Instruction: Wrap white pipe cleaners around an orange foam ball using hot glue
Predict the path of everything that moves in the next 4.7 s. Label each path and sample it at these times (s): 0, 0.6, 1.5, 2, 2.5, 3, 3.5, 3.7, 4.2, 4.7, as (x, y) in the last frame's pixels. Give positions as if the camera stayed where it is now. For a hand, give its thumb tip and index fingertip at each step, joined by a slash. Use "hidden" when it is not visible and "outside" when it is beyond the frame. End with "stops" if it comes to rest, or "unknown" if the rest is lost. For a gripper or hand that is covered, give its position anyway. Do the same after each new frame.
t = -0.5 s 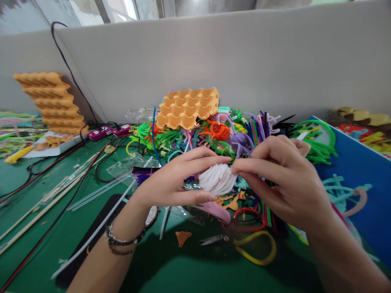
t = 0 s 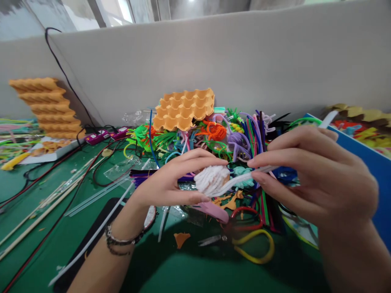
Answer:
white pipe cleaner: (255, 172) (246, 180) (245, 175) (245, 173) (235, 173) (229, 176) (230, 175) (227, 176) (226, 177) (229, 174)
left hand: (214, 204)/(232, 169) (211, 198)/(234, 170) (211, 192)/(232, 169) (207, 195)/(233, 174) (218, 204)/(219, 175) (207, 196)/(215, 179) (218, 188)/(213, 174) (214, 180)/(211, 177) (220, 184)/(213, 182) (214, 186)/(209, 178)
right hand: (251, 169)/(252, 172) (230, 179)/(249, 180) (230, 170)/(249, 181) (240, 173)/(246, 177) (236, 172)/(245, 181) (231, 173)/(240, 183) (231, 173)/(240, 184) (228, 176)/(236, 185) (228, 177)/(236, 186) (241, 171)/(234, 177)

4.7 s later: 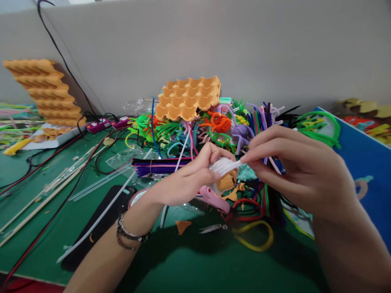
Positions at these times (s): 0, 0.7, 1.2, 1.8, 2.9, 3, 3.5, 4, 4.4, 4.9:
orange foam ball wrapped in white: (224, 174) (220, 171) (217, 164) (222, 167) (227, 173) (227, 171) (224, 168) (222, 170) stops
white pipe cleaner: (237, 164) (231, 161) (230, 154) (230, 159) (230, 169) (230, 166) (245, 163) (226, 166) (222, 167) (223, 165)
left hand: (220, 175)/(215, 167) (216, 171)/(212, 163) (214, 166)/(202, 154) (215, 178)/(215, 151) (218, 178)/(241, 170) (218, 175)/(239, 166) (218, 171)/(238, 161) (221, 169)/(230, 165) (223, 175)/(228, 172) (220, 171)/(227, 173)
right hand: (250, 161)/(243, 167) (241, 165)/(231, 171) (241, 162)/(233, 165) (227, 175)/(219, 150) (227, 185)/(215, 173) (229, 183)/(216, 169) (232, 165)/(231, 166) (229, 168)/(228, 172) (226, 171)/(225, 174) (228, 166)/(226, 169)

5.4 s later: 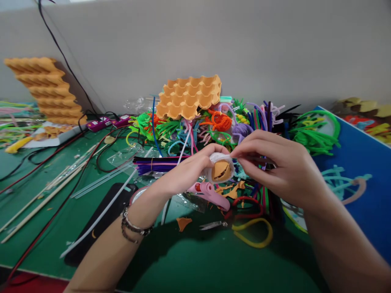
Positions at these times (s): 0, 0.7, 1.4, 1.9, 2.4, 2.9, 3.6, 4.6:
orange foam ball wrapped in white: (221, 168) (221, 168) (224, 178) (223, 169) (224, 171) (226, 182) (195, 145) (174, 162)
white pipe cleaner: (229, 156) (225, 157) (224, 161) (232, 154) (231, 155) (226, 164) (198, 89) (163, 132)
pink hot glue gun: (210, 193) (210, 193) (210, 193) (210, 193) (210, 193) (210, 193) (210, 193) (231, 174)
left hand: (212, 167)/(227, 159) (213, 167)/(232, 158) (221, 168)/(238, 165) (220, 169)/(234, 154) (218, 172)/(233, 165) (222, 178)/(235, 172) (191, 136)/(207, 133) (167, 161)/(175, 155)
right hand: (237, 159)/(232, 161) (232, 161)/(228, 164) (230, 157)/(229, 159) (240, 149)/(238, 153) (240, 150)/(238, 155) (234, 153)/(233, 158) (262, 145)/(254, 152) (234, 185)/(231, 189)

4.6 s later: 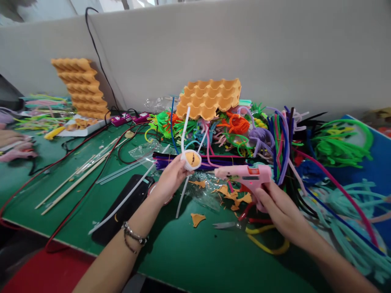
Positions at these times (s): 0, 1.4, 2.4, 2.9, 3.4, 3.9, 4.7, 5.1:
orange foam ball wrapped in white: (192, 160) (215, 191) (212, 187) (210, 185) (209, 184) (208, 183) (206, 180) (207, 179)
white pipe cleaner: (185, 130) (235, 162) (235, 156) (232, 152) (226, 148) (217, 144) (213, 141) (211, 140)
pink hot glue gun: (251, 176) (268, 185) stops
left hand: (186, 158)/(193, 152) (214, 189)/(223, 179) (211, 188)/(219, 176) (207, 185)/(215, 173) (204, 184)/(214, 172) (200, 180)/(211, 170) (200, 179)/(208, 167) (201, 179)/(207, 167)
right hand: (254, 187)/(248, 191) (254, 197)/(264, 204) (257, 197)/(269, 206) (258, 198)/(270, 208) (262, 197)/(271, 207) (261, 197)/(269, 207) (261, 197)/(266, 202) (253, 194)/(265, 201)

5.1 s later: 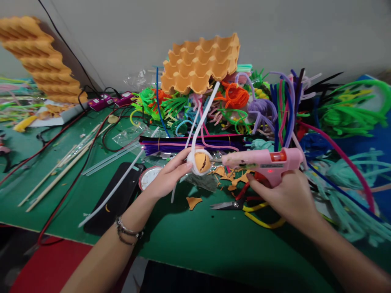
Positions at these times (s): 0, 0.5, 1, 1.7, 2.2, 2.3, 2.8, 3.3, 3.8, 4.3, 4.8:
orange foam ball wrapped in white: (200, 162) (200, 160) (199, 159) (199, 159) (198, 156) (192, 151) (187, 156) (187, 161) (192, 157) stops
white pipe cleaner: (203, 116) (200, 115) (194, 117) (188, 118) (184, 116) (179, 114) (188, 121) (204, 124) (203, 125) (202, 121) (201, 119)
pink hot glue gun: (270, 161) (270, 162) (268, 163) (267, 165) (276, 161) (272, 157) (234, 172) (232, 182) (232, 175) (233, 173) (237, 177)
left hand: (193, 162)/(200, 149) (192, 161)/(199, 150) (192, 161)/(198, 149) (194, 164)/(198, 150) (194, 161)/(189, 138) (190, 155)/(181, 134) (179, 152)/(178, 136) (179, 155)/(195, 140) (187, 150)/(197, 143) stops
right hand: (252, 174)/(265, 181) (257, 176)/(265, 182) (257, 178)/(266, 183) (257, 179)/(262, 181) (253, 174)/(269, 187) (250, 171)/(260, 177) (233, 179)/(234, 177) (231, 188)/(229, 177) (234, 181)/(233, 184) (232, 181)/(229, 171) (249, 176)/(244, 156)

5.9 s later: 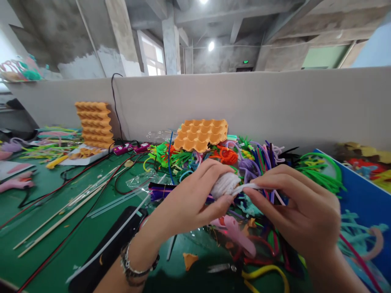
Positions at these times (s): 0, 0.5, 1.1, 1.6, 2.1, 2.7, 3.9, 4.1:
white pipe cleaner: (247, 186) (245, 186) (240, 179) (238, 185) (236, 184) (233, 183) (237, 184) (239, 185)
left hand: (232, 196)/(238, 177) (232, 190)/(241, 175) (225, 182)/(220, 175) (226, 173)/(227, 166) (229, 180)/(231, 170) (221, 189)/(232, 176) (222, 192)/(240, 182) (221, 195)/(241, 181)
right hand: (246, 186)/(253, 193) (241, 184)/(253, 199) (247, 184)/(241, 188) (237, 185)/(243, 193) (237, 183)/(246, 196) (242, 184)/(238, 187) (239, 184)/(242, 191) (241, 183)/(244, 191)

